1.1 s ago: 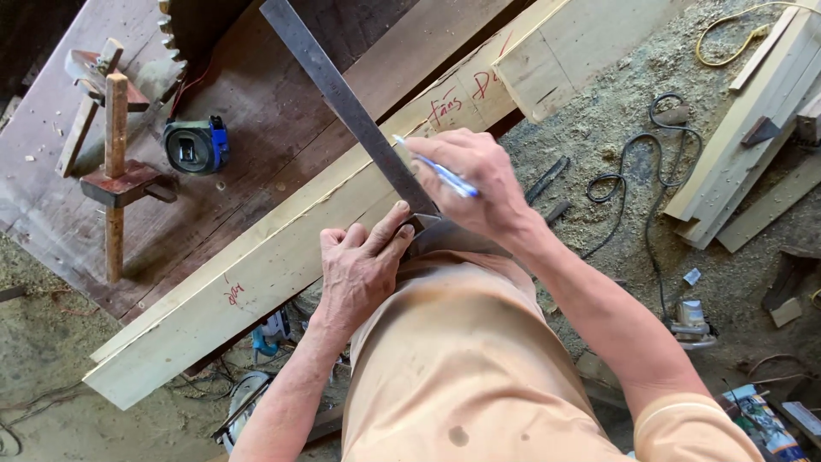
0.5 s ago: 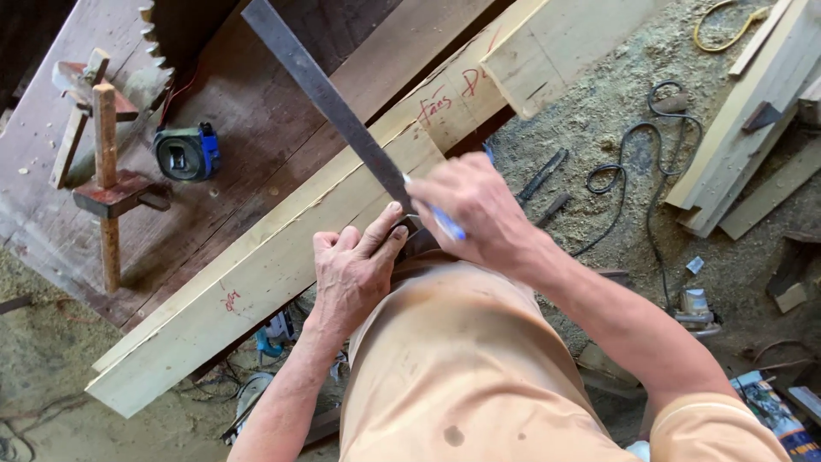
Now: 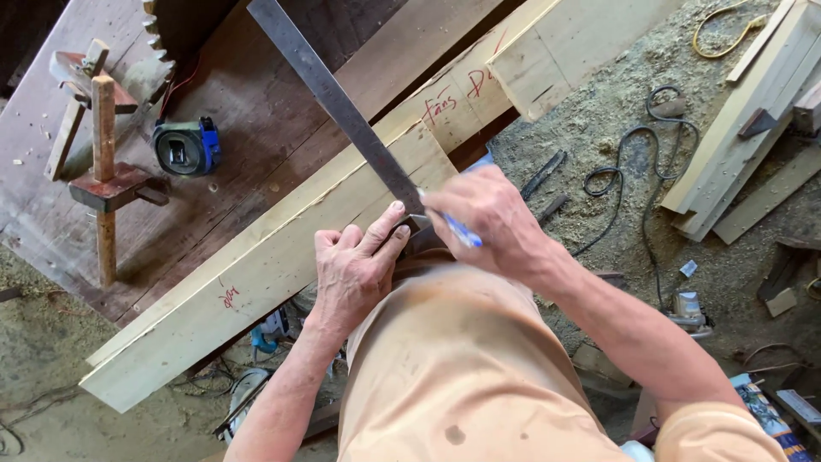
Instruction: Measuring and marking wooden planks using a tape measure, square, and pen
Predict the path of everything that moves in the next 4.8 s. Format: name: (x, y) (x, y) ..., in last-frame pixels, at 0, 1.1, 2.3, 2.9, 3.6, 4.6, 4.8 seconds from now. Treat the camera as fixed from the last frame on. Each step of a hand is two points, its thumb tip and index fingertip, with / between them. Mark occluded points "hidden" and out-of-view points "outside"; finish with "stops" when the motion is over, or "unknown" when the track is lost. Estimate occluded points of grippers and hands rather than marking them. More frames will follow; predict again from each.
metal try square: (341, 110) (146, 392) (410, 254) (410, 258) (411, 256) (409, 249) (409, 245)
blue and white pen: (452, 222) (439, 167) (470, 196) stops
long pale wooden plank: (271, 275) (231, 293) (259, 282) stops
left hand: (391, 242)/(403, 232) (178, 395)/(214, 371) (387, 246)/(388, 252) (389, 248)/(390, 253) (402, 248)/(390, 253) (403, 237)/(385, 241) (403, 230)/(415, 211)
right hand: (430, 212)/(428, 211) (428, 209)/(422, 175) (431, 231)/(439, 194) (432, 234)/(439, 190) (432, 230)/(441, 190) (427, 233)/(439, 179) (429, 230)/(438, 178)

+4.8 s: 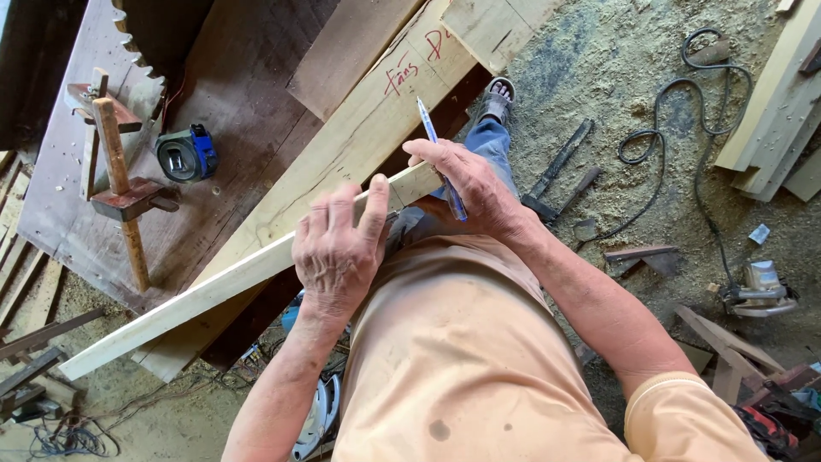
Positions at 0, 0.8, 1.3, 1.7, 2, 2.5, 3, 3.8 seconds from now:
metal try square: (388, 220) (387, 206) (386, 169) (377, 160) (381, 162) (378, 161) (374, 160) (385, 168)
blue and white pen: (440, 157) (439, 148) (464, 154) (427, 124) (429, 132) (416, 183) (401, 181) (479, 220)
long pale wooden plank: (253, 268) (254, 267) (241, 256) (233, 242) stops
left hand: (380, 205)/(380, 181) (384, 201)/(372, 169) (364, 166)/(342, 128) (352, 154)/(325, 133) (361, 159)/(330, 139) stops
right hand: (408, 202)/(407, 146) (403, 195)/(407, 127) (424, 165)/(432, 121) (368, 162)/(400, 96) (372, 165)/(402, 102) (394, 189)/(378, 166) (379, 166)/(363, 153) (442, 197)/(430, 189)

